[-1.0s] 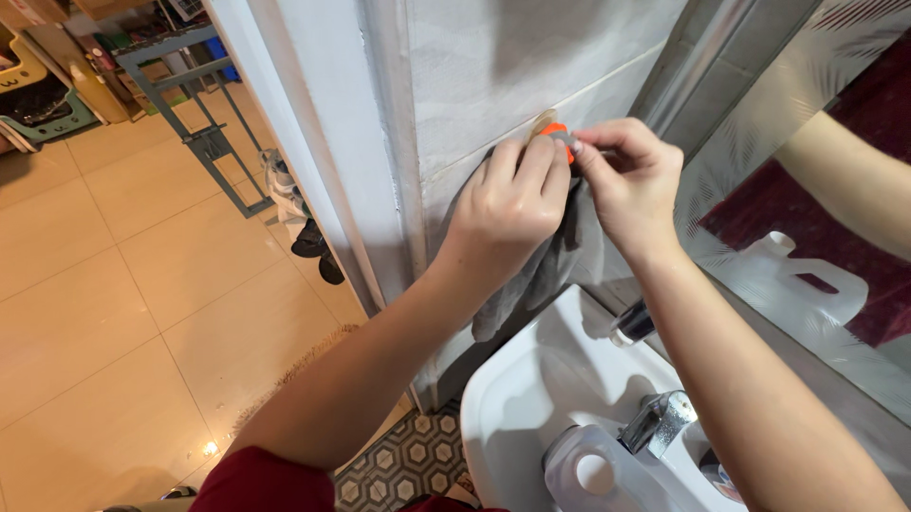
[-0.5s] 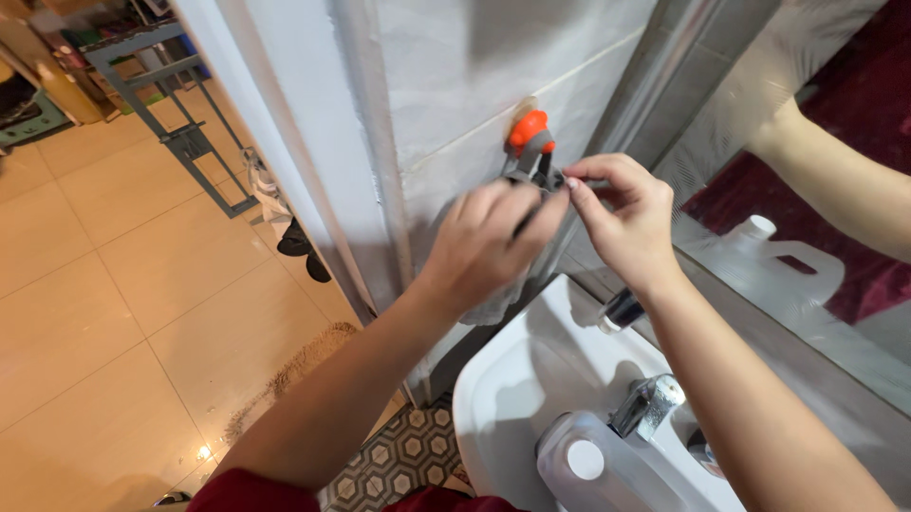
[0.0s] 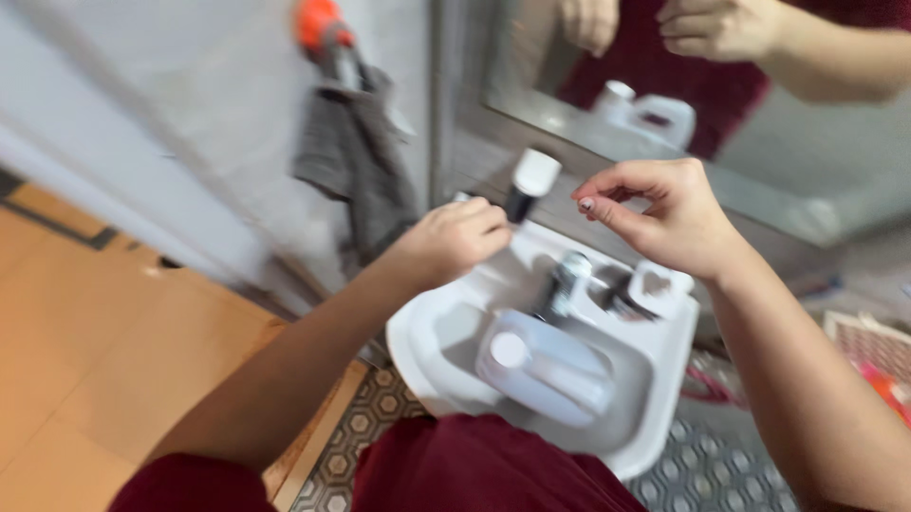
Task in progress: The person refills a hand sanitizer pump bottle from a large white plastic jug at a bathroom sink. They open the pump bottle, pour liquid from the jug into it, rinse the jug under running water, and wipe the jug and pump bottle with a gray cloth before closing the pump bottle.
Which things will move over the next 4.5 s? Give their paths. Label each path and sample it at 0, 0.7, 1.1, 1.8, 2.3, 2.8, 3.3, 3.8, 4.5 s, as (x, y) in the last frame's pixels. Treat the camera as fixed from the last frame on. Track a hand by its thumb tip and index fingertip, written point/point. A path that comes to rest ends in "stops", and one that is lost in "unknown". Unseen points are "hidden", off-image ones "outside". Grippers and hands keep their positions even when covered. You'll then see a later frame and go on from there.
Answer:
large white plastic jug: (547, 370) (521, 363) (542, 374) (645, 405) (690, 414) (720, 394) (747, 436) (704, 423) (695, 421)
left hand: (490, 249)/(500, 241) (488, 301)/(510, 330) (503, 308)/(518, 320) (564, 333)/(553, 366) (605, 321)/(637, 356) (591, 314)/(589, 332) (565, 274)/(539, 259) (562, 319)/(551, 290) (628, 320)/(653, 277)
right hand: (591, 202)/(584, 196) (538, 390)/(541, 356) (585, 396)/(581, 379) (812, 456)/(793, 409) (789, 378)/(839, 323) (856, 359)/(861, 293) (804, 397)/(807, 338) (754, 389)/(757, 334) (750, 392)/(757, 340)

